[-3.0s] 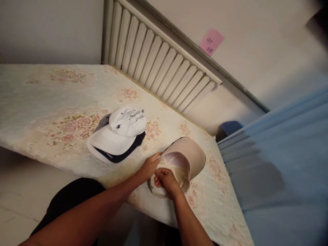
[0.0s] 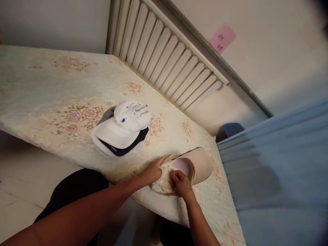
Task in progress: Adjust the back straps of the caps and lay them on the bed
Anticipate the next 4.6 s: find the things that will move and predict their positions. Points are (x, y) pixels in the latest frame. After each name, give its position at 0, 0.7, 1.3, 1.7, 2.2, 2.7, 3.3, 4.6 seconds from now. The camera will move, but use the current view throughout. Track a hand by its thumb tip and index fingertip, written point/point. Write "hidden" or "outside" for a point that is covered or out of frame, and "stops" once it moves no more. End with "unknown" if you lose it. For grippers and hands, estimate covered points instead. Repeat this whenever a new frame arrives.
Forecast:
beige baseball cap: (182, 169) (183, 170) (181, 171) (182, 171) (181, 171) (181, 171) (180, 167) (168, 174)
left hand: (160, 170)/(167, 156) (160, 170)/(166, 156) (159, 170)/(166, 156) (160, 170)/(167, 157) (159, 169)/(168, 156) (160, 170)/(167, 156) (160, 164)/(165, 154) (165, 155)/(172, 159)
right hand: (172, 174)/(172, 177) (170, 173)/(170, 177) (189, 196)/(188, 199) (184, 190)/(182, 197) (180, 189)/(180, 194) (206, 182)/(204, 184) (207, 154)/(208, 159) (174, 200)/(170, 203)

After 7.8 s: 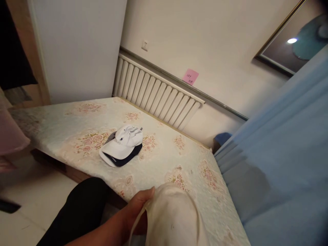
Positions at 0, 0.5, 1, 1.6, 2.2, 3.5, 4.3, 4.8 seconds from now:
beige baseball cap: (173, 217) (172, 213) (179, 204) (185, 178) (187, 151) (184, 158) stops
left hand: (157, 189)/(172, 203) (156, 183)/(170, 191) (147, 171)/(147, 177) (141, 173)/(142, 175) (139, 174)/(142, 174) (138, 176)/(141, 176) (115, 147)/(114, 145) (115, 144)/(109, 144)

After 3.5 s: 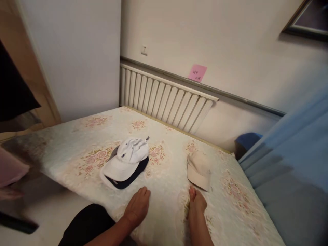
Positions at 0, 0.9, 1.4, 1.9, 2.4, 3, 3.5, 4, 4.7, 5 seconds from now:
white baseball cap with dark logo: (127, 158) (127, 158) (128, 157) (128, 158) (128, 158) (129, 157) (134, 151) (154, 149) (178, 192) (174, 202)
left hand: (145, 199)/(149, 199) (114, 168)/(114, 164) (117, 162)/(111, 162) (116, 160)/(109, 160) (117, 162)/(110, 162) (115, 157)/(113, 160) (123, 151)/(125, 148) (145, 152)/(145, 144) (162, 195)/(163, 191) (152, 183)/(163, 197)

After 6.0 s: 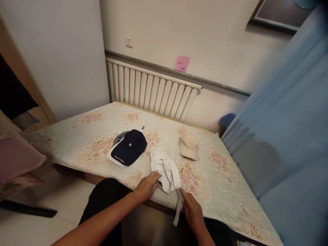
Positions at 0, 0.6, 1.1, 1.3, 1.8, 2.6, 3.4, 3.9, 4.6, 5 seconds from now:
white baseball cap with dark logo: (165, 171) (166, 172) (166, 173) (166, 172) (165, 170) (164, 170) (163, 172) (161, 173) (156, 174) (157, 174)
left hand: (155, 184)/(162, 177) (159, 181)/(161, 177) (160, 181)/(163, 176) (162, 181)/(164, 177) (163, 182)/(165, 177) (161, 182)/(164, 179) (154, 173)/(155, 169) (151, 176)/(153, 172) (146, 175)/(147, 170) (146, 175)/(147, 170)
right hand: (187, 201)/(180, 189) (180, 195)/(177, 193) (178, 179)/(175, 183) (172, 178)/(171, 183) (166, 177)/(169, 183) (166, 174)/(165, 182) (179, 160)/(176, 162) (167, 154)/(165, 155) (151, 171)/(151, 175) (150, 173)/(153, 178)

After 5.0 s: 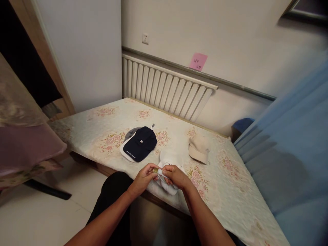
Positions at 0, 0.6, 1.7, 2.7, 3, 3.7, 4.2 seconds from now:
left hand: (158, 174)/(159, 169) (159, 174)/(160, 169) (161, 176)/(160, 171) (162, 178)/(161, 173) (163, 179)/(162, 169) (160, 169)/(161, 169) (163, 173)/(162, 176)
right hand: (162, 172)/(164, 177) (162, 173)/(164, 178) (161, 173)/(161, 176) (164, 177)/(162, 178) (163, 179)/(160, 174) (169, 177)/(169, 175) (166, 178)/(163, 175)

